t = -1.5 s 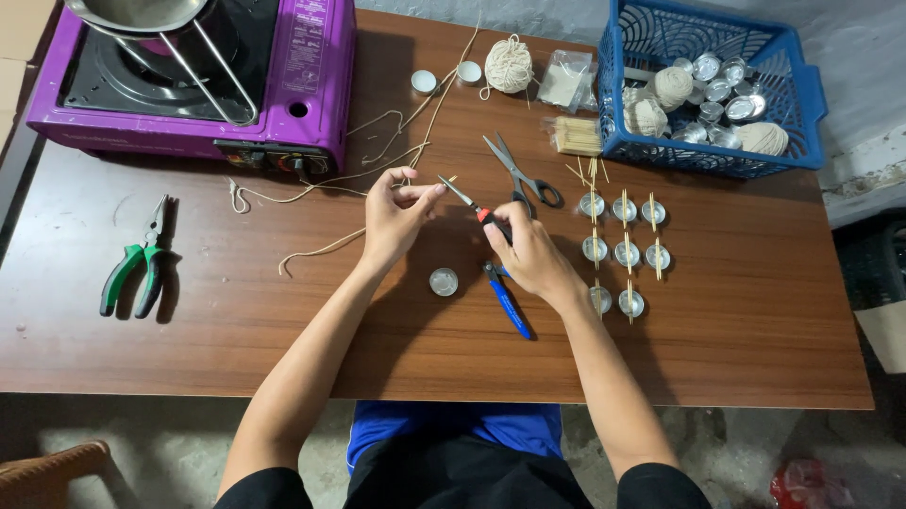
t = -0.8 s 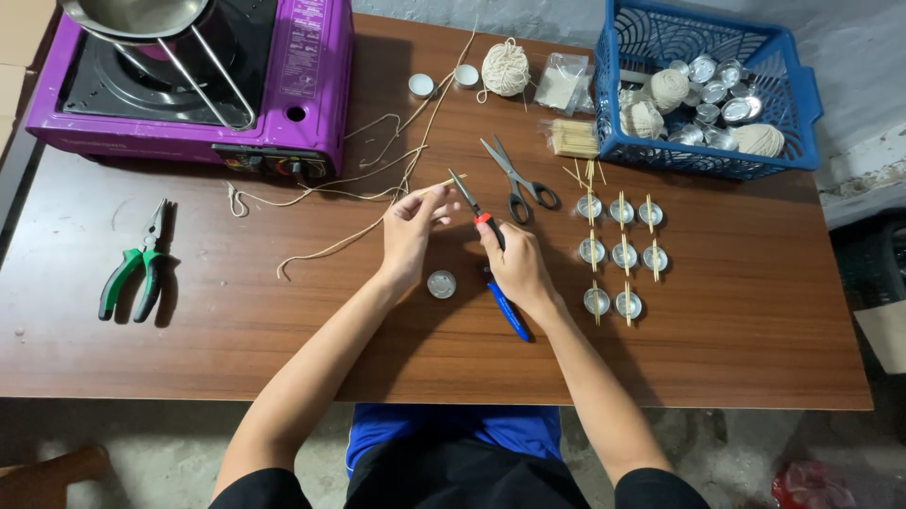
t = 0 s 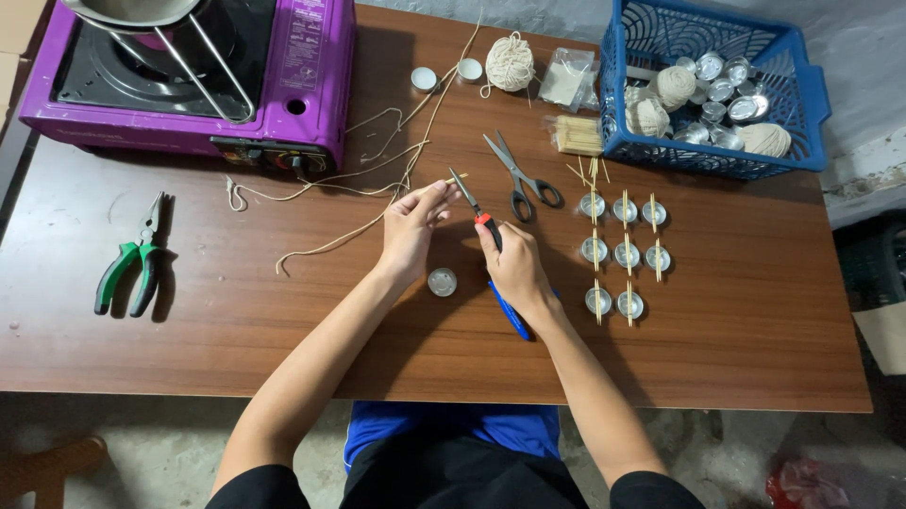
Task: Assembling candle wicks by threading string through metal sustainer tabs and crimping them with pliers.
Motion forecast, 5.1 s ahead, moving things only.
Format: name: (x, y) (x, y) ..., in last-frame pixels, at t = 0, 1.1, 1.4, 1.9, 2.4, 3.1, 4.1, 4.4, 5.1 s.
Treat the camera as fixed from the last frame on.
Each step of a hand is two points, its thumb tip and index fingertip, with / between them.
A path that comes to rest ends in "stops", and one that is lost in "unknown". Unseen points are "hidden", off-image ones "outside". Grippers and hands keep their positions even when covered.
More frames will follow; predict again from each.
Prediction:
left hand: (445, 184)/(449, 183) (439, 178)/(446, 182) (437, 177)/(441, 183) (448, 181)/(450, 185) (451, 182)/(452, 179) (450, 181)/(449, 180) (446, 179)/(454, 184) (447, 180)/(450, 185) (396, 204)/(384, 186)

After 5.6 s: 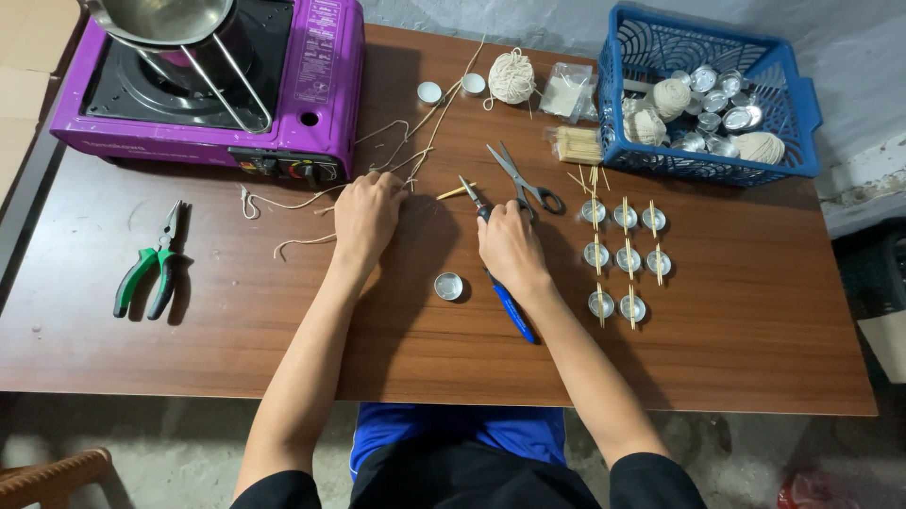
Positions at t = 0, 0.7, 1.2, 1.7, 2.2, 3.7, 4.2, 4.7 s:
black-handled scissors: (518, 182) (518, 182) (518, 182) (518, 182) (520, 182) (476, 232) stops
short length of cream string: (333, 208) (410, 169) (413, 174) (416, 176) (418, 179) (450, 202) (450, 206) (448, 210)
left hand: (405, 197)/(394, 190) (415, 178)/(415, 175) (418, 181)/(421, 178) (421, 182)/(424, 178) (427, 184)/(432, 178) (455, 207)/(446, 204) (454, 214)/(452, 206) (457, 215)/(456, 210)
right hand: (481, 221)/(499, 222) (478, 226)/(500, 221) (491, 227)/(506, 220) (485, 232)/(500, 219) (531, 201)/(536, 194) (469, 256)/(464, 259) (468, 251)/(464, 255) (462, 251)/(466, 252)

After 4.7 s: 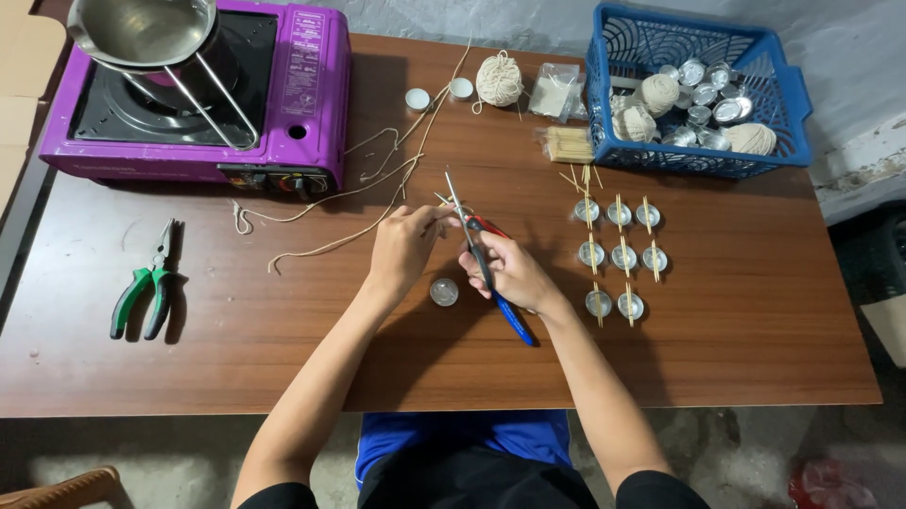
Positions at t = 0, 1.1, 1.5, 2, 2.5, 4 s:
black-handled scissors: (467, 233) (467, 235) (469, 236) (470, 234) (479, 231) (515, 196)
short length of cream string: (442, 216) (436, 214) (391, 204) (348, 229) stops
left hand: (451, 221)/(450, 216) (447, 214)/(452, 206) (405, 213)/(405, 191) (455, 213)/(465, 196) (452, 219)/(452, 214) (426, 207)/(425, 202)
right hand: (456, 258)/(460, 258) (462, 273)/(461, 265) (467, 275)/(466, 269) (469, 275)/(468, 272) (475, 267)/(475, 266) (478, 239)/(488, 227)

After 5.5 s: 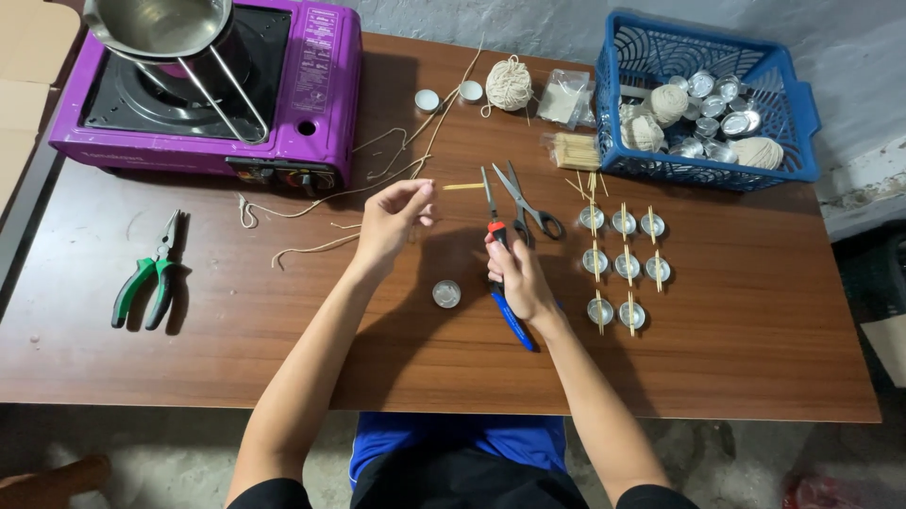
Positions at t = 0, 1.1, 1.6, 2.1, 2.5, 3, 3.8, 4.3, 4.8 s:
red and black needle-nose pliers: (495, 226) (489, 233) (486, 235) (478, 238) stops
pair of thin wooden sticks: (464, 187) (456, 192) (451, 197) stops
left hand: (433, 189)/(433, 184) (445, 201)/(437, 185) (440, 204)/(421, 183) (444, 209)/(421, 179) (445, 211)/(447, 200) (446, 207)/(448, 202) (442, 205)/(446, 199) (439, 205)/(439, 205) (435, 203)/(438, 205)
right hand: (492, 243)/(483, 246) (490, 243)/(474, 250) (488, 248)/(474, 254) (479, 251)/(466, 258) stops

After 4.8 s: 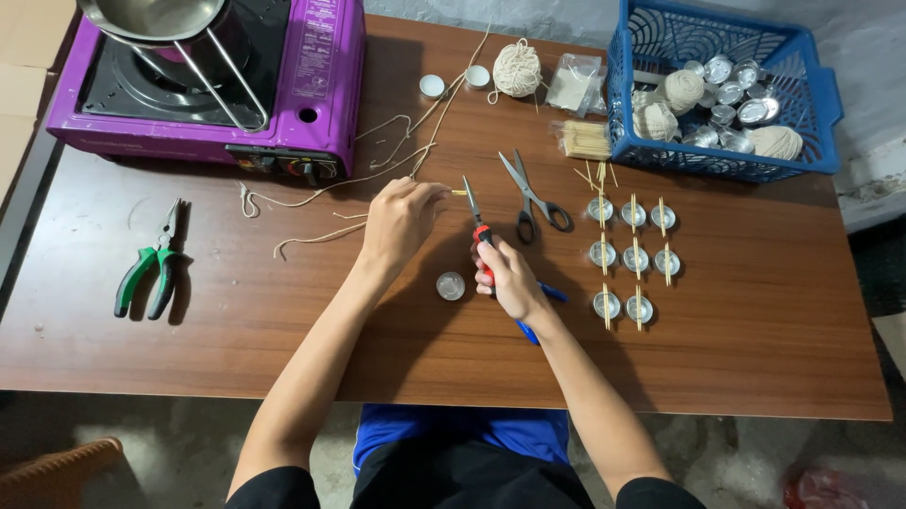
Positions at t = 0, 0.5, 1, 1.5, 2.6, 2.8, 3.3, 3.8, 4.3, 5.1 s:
red and black needle-nose pliers: (483, 232) (481, 232) (480, 229) (482, 225) (480, 227) (480, 227) (482, 229) (482, 232) (483, 229) (482, 194)
right hand: (481, 244)/(469, 254) (481, 244)/(466, 250) (482, 238)/(475, 256) (485, 238)/(485, 249) (479, 249)/(492, 260) (483, 248)/(494, 261) (483, 250)/(496, 259) (482, 253)/(496, 260) (485, 253)/(497, 260) (469, 213)/(498, 204)

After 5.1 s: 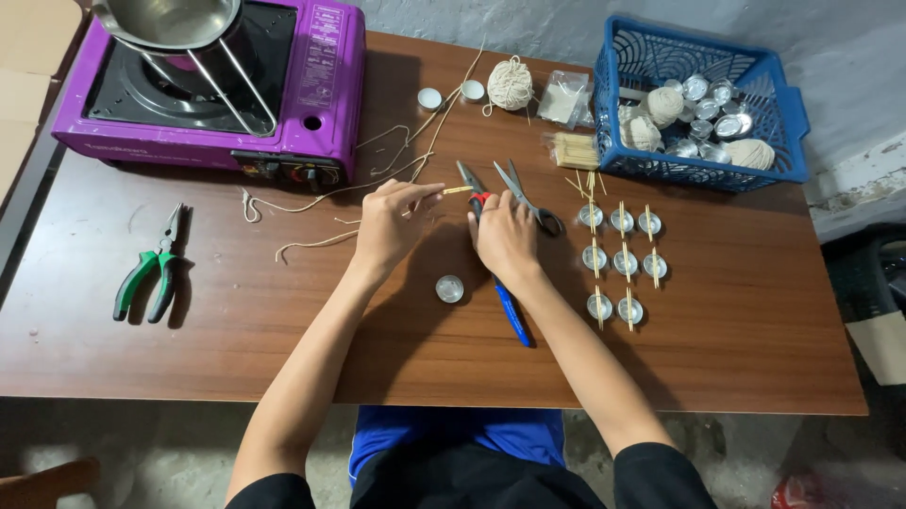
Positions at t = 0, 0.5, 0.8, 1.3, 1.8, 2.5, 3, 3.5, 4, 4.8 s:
pair of thin wooden sticks: (450, 191) (461, 207) (466, 214) (464, 247) (457, 275) (452, 286) stops
left hand: (439, 198)/(443, 189) (453, 212)/(455, 205) (459, 218)/(459, 214) (456, 251)/(454, 249) (440, 282)/(434, 272) (437, 290)/(435, 282) (438, 289)/(434, 283) (436, 289)/(433, 281) (434, 295)/(428, 279) (428, 308)/(418, 270)
right hand: (467, 219)/(495, 210) (477, 204)/(476, 207) (477, 210)/(473, 220) (481, 249)/(478, 245) (475, 276)/(473, 270) (473, 286)/(471, 285) (469, 287)/(468, 286) (468, 286)/(466, 284) (465, 300)/(468, 273) (454, 304)/(456, 276)

